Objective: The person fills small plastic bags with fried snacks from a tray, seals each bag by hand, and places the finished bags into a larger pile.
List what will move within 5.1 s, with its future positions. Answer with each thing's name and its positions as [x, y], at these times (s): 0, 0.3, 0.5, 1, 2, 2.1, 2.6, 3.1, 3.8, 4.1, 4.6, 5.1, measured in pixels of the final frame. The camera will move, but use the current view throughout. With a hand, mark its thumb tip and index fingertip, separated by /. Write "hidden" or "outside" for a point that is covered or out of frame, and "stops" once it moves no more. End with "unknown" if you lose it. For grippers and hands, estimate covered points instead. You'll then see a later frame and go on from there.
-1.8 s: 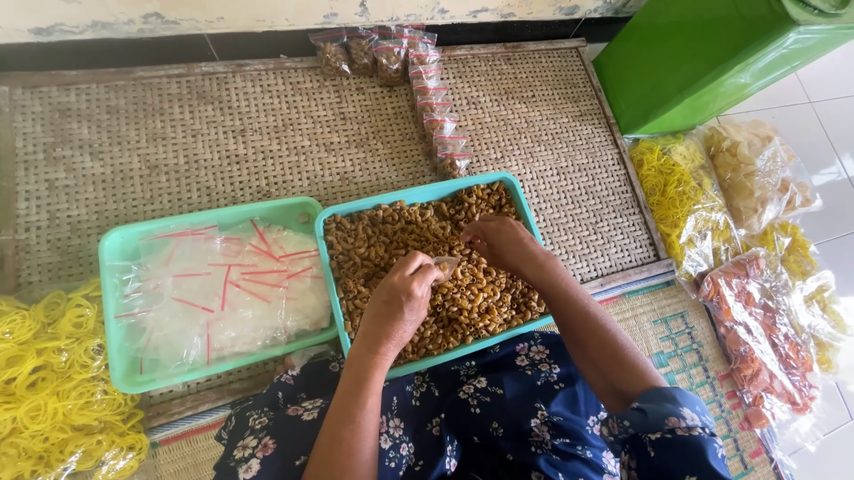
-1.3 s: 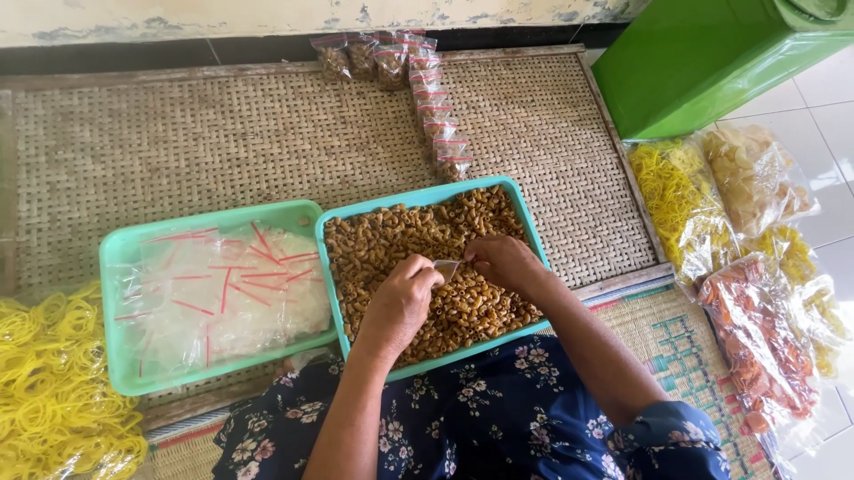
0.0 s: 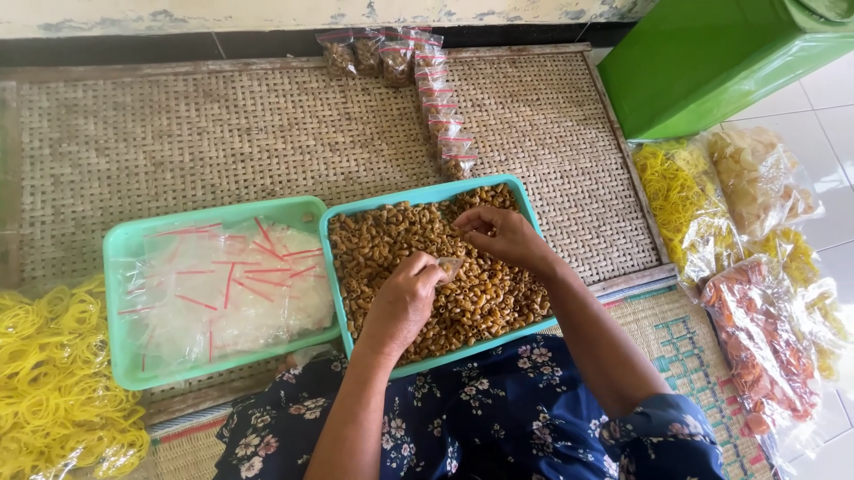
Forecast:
right hand: [471, 240]/[460, 227] [470, 246]/[461, 239] [467, 273]/[463, 264] [477, 267]/[469, 256] [491, 266]/[487, 259] [494, 258]/[485, 251] [501, 261]/[497, 249] [488, 276]/[481, 265] [478, 238]/[468, 223] [475, 249]/[468, 240] [481, 258]/[477, 249] [507, 229]/[499, 219]

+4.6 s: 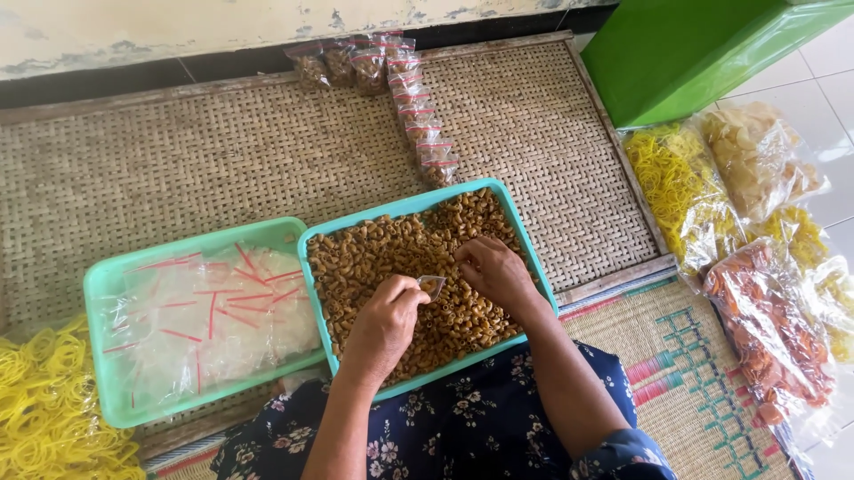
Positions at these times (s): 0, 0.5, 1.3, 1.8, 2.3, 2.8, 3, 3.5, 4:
right hand: [464, 269]/[460, 260] [488, 239]/[478, 230] [474, 265]/[467, 257] [464, 250]/[456, 243] [462, 273]/[455, 264] [447, 276]/[434, 259] [466, 263]/[455, 252] [461, 279]/[455, 271] [467, 252]/[455, 243]

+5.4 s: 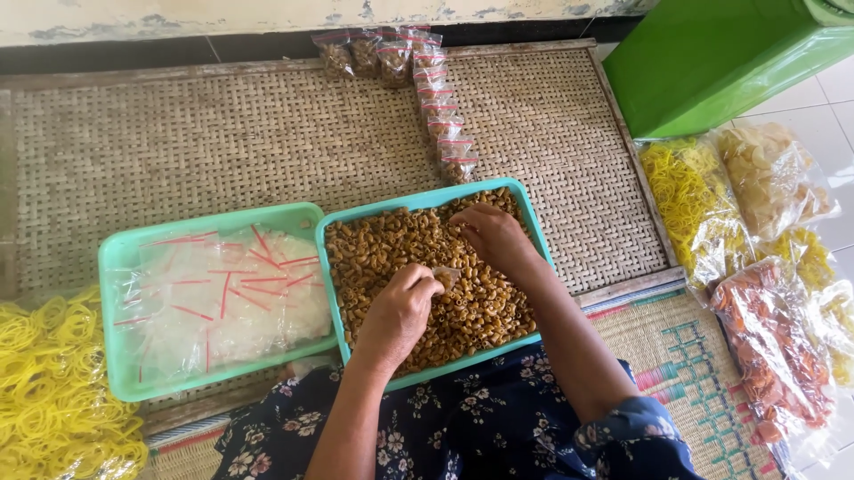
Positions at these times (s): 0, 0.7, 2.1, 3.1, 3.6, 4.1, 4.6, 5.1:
right hand: [466, 229]/[454, 221] [467, 250]/[468, 245] [480, 254]/[470, 249] [471, 247]/[462, 239] [483, 265]/[474, 251] [480, 259]/[473, 254] [520, 273]/[514, 255] [485, 284]/[475, 276]

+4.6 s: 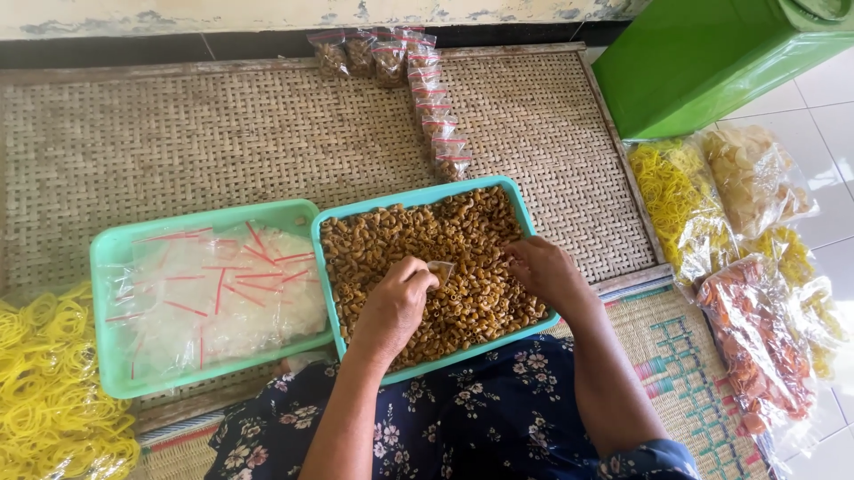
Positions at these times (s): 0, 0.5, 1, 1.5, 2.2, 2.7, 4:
right hand: [514, 269]/[508, 252] [480, 280]/[470, 272] [467, 258]/[457, 255] [478, 243]/[473, 227] [477, 263]/[475, 252] [473, 245]/[467, 240] [454, 270]/[439, 259]

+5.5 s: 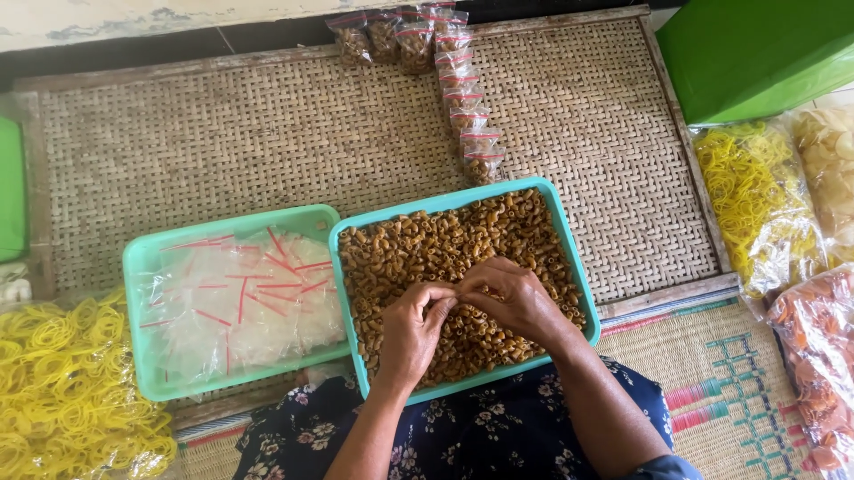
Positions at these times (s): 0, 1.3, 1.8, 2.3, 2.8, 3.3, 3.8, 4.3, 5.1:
small clear zip bag of fried snacks: [451, 296] [409, 54] [420, 74] stops
small clear zip bag with red strip: hidden hidden hidden hidden hidden [270, 274] [461, 366] [474, 324] [461, 344]
left hand: [454, 298]/[455, 293] [436, 292]/[438, 276] [424, 288]/[430, 278] [317, 312]/[304, 284] [316, 300]/[312, 294] [296, 287]/[298, 288] [457, 341]/[459, 323] [465, 325]/[458, 299] [475, 340]/[455, 338]
right hand: [462, 299]/[461, 294] [423, 33]/[417, 14] [531, 240]/[519, 244] [601, 284]/[593, 275] [592, 288]/[584, 281] [599, 302]/[590, 290] [518, 347]/[504, 320] [482, 330]/[477, 337] [484, 351]/[480, 342]

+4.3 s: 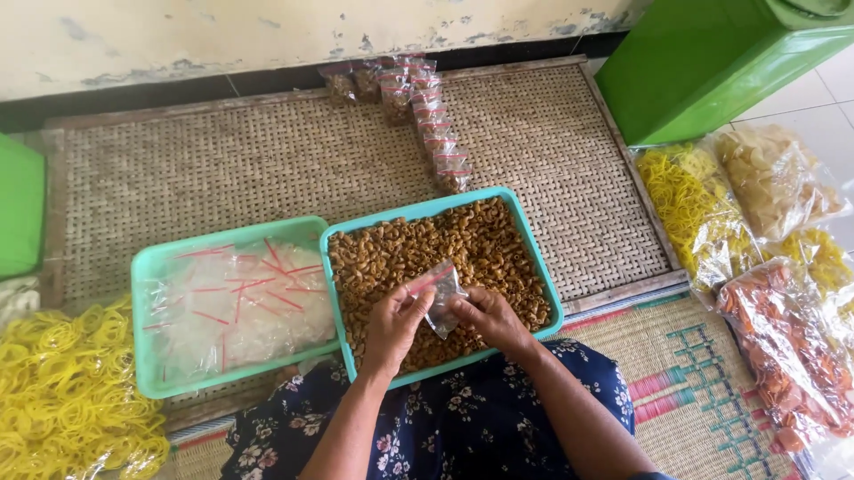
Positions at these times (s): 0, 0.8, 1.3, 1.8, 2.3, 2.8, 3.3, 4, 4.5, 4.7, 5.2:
small clear zip bag with red strip: [442, 296] [432, 315] [443, 317] [438, 325] [437, 360] [453, 363] [437, 284] stops
left hand: [433, 294]/[427, 277] [445, 313]/[428, 315] [437, 315]/[449, 293] [431, 330]/[428, 322] [453, 335]/[438, 341] [453, 334]/[455, 340] [425, 295]/[428, 297] [417, 293]/[421, 292] [424, 293]/[424, 298] stops
right hand: [449, 300]/[445, 309] [450, 316]/[446, 308] [450, 319]/[449, 316] [445, 322]/[446, 322] [447, 328]/[450, 331] [465, 328]/[460, 332] [507, 258]/[496, 246] [484, 278]/[481, 268] [449, 277]/[439, 270] [474, 264]/[465, 257] [470, 295]/[463, 285]

